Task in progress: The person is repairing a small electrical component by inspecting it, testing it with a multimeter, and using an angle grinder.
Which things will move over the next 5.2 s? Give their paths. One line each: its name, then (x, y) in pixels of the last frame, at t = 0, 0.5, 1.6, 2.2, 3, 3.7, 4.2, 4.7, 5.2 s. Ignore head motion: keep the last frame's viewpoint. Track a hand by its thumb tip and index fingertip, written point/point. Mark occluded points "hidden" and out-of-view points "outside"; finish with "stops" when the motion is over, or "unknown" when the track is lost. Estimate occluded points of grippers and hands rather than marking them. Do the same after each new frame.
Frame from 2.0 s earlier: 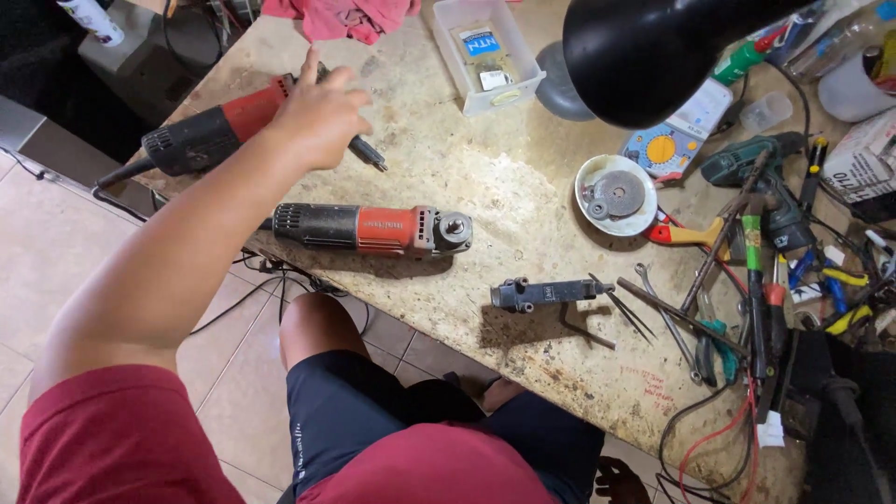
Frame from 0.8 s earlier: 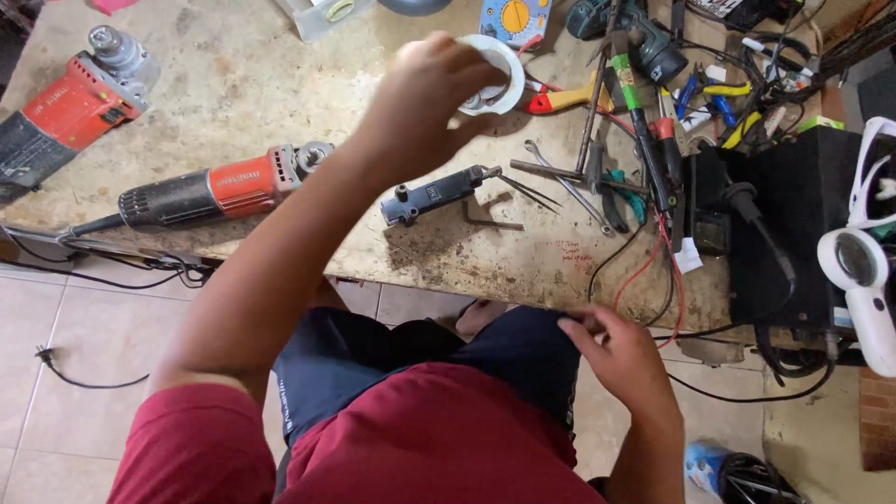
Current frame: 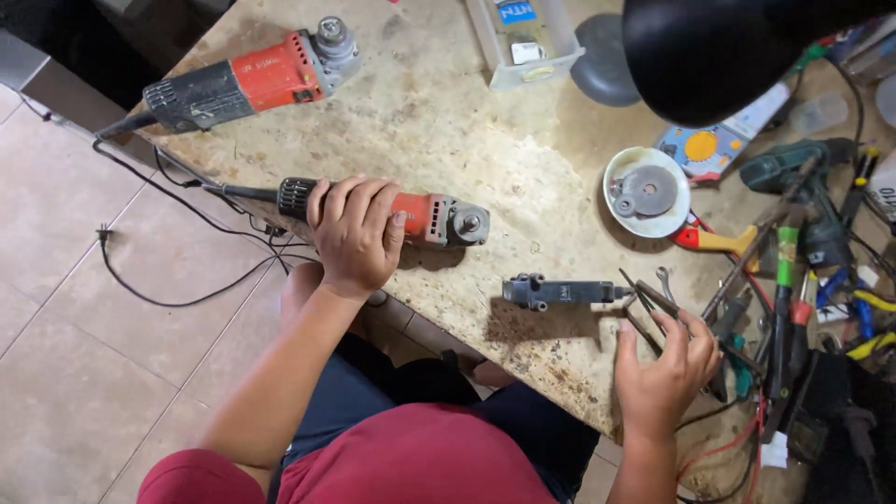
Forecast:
slim red and black angle grinder with cord: (385, 213) (391, 201) (392, 173) (395, 170) (447, 184) (484, 177) (486, 184) stops
black oblong electrical component: (560, 291) (562, 291) (624, 294) stops
thin dark tweezers: (643, 298) (670, 329) stops
L-shaped hex key: (641, 330) (658, 344) stops
left hand: (406, 214)/(399, 183) (409, 192)/(403, 178) (405, 136)/(388, 166) (427, 158)/(418, 149) (476, 232)/(445, 165) (499, 272)/(460, 198) stops
right hand: (619, 323)/(653, 315) (539, 309)/(528, 261) (606, 327)/(640, 299) (562, 352)/(583, 331) (524, 308)/(539, 264) (514, 162)/(501, 143) (519, 169)/(493, 162) (543, 168)/(494, 168) (541, 172)/(492, 165)

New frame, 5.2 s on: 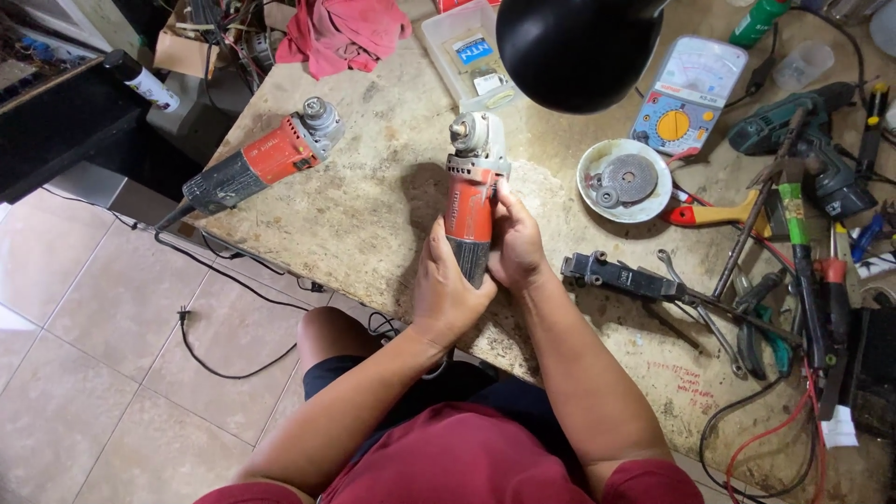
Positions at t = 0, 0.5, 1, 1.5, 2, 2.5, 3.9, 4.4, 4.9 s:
slim red and black angle grinder with cord: (470, 204) (480, 206) (479, 210) (492, 227) (486, 227) (481, 227) (458, 220) (451, 230) (448, 233)
left hand: (482, 279)/(438, 218) (487, 280)/(444, 218) (491, 289)/(444, 218) (422, 263)/(406, 230) (404, 248)/(396, 228) (404, 245)/(406, 237) (378, 253)/(397, 256) (353, 337)/(384, 342) (98, 398)/(111, 391)
right hand: (502, 183)/(461, 186) (511, 177)/(477, 178) (527, 178)/(467, 180) (542, 182)/(476, 194) (537, 182)/(471, 199) (528, 180)/(465, 200) (505, 180)/(456, 201) (504, 180)/(452, 206) (458, 190)/(454, 191)

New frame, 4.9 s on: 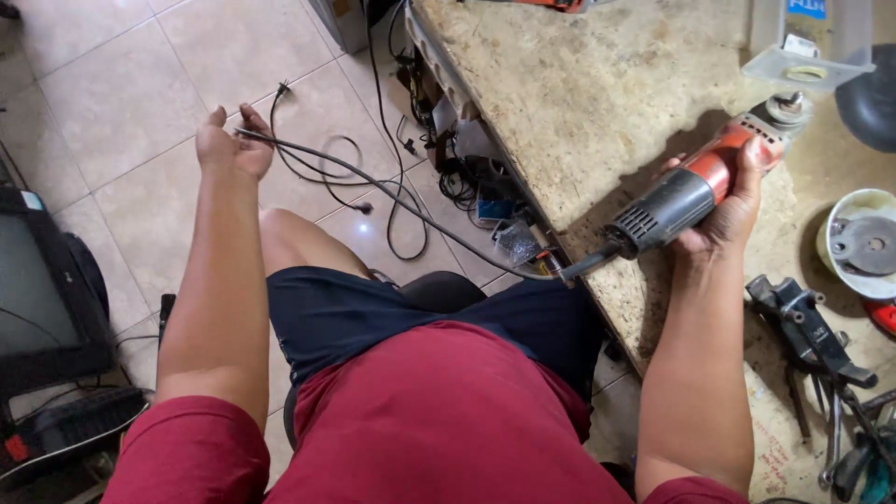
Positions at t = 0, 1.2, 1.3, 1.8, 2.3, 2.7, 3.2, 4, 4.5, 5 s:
slim red and black angle grinder with cord: (703, 179) (652, 164) (652, 164) (652, 164) (652, 164) (669, 162) (700, 130) (663, 120) (654, 129) (652, 135)
left hand: (230, 110)/(241, 113) (337, 186)/(348, 169) (362, 215)/(375, 196) (253, 165)/(332, 160) (88, 150)/(104, 158) (185, 80)/(224, 90) (420, 133)/(418, 140) (435, 122)/(431, 113) (431, 123)/(427, 114) (441, 119)/(434, 102)
right hand: (744, 142)/(710, 143) (414, 183)/(422, 183) (390, 165)/(377, 189) (326, 183)/(303, 164) (432, 246)/(429, 237) (630, 157)/(706, 147) (702, 117)/(680, 110) (655, 104)/(644, 106) stops

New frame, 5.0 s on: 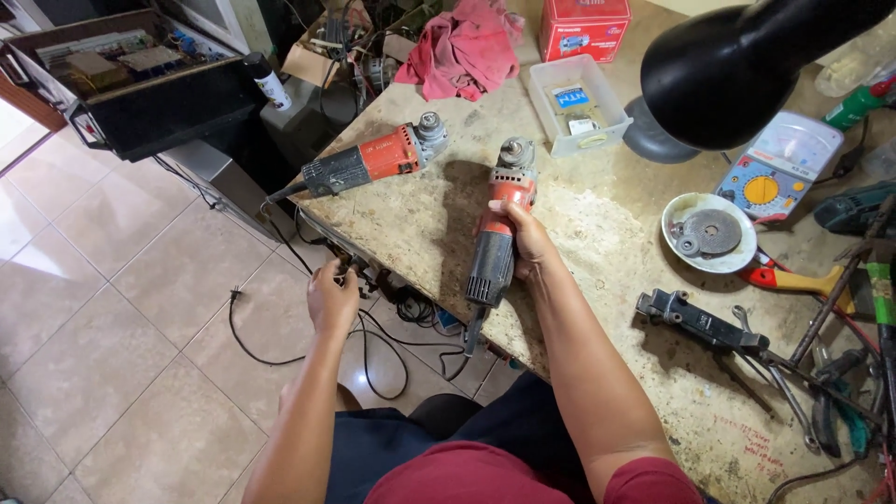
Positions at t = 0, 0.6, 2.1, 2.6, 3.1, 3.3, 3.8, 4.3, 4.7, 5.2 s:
left hand: (351, 273)/(341, 262) (456, 229)/(448, 215) (456, 235)/(451, 235) stops

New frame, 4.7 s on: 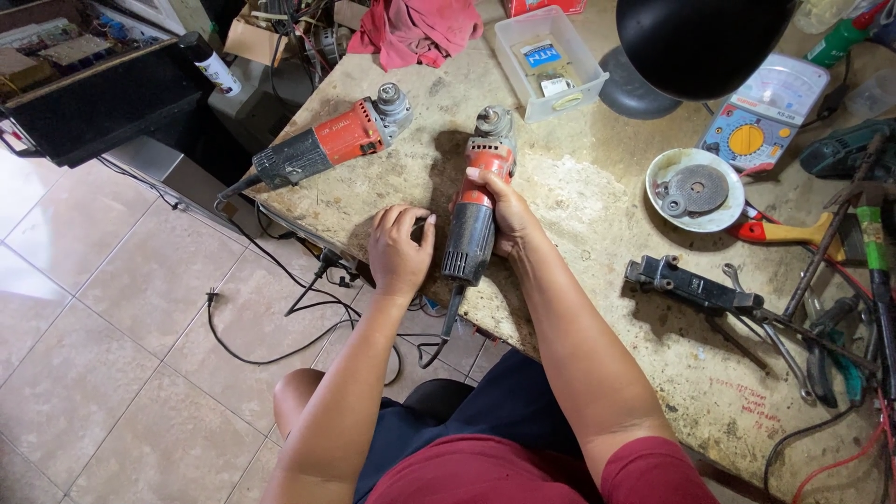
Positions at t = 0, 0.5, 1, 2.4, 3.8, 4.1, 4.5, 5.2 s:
left hand: (430, 219)/(424, 219) (430, 219)/(425, 218) (430, 219)/(424, 218) (479, 82)/(472, 83) (478, 76)/(473, 73) (479, 77)/(473, 71) (485, 80)/(478, 70) (508, 87)/(491, 30)
right hand: (465, 172)/(466, 181) (465, 172)/(466, 181) (465, 173)/(465, 181) (471, 167)/(459, 179) (530, 145)/(472, 164) (530, 143)/(471, 164) (530, 142)/(472, 162) (523, 147)/(464, 151)

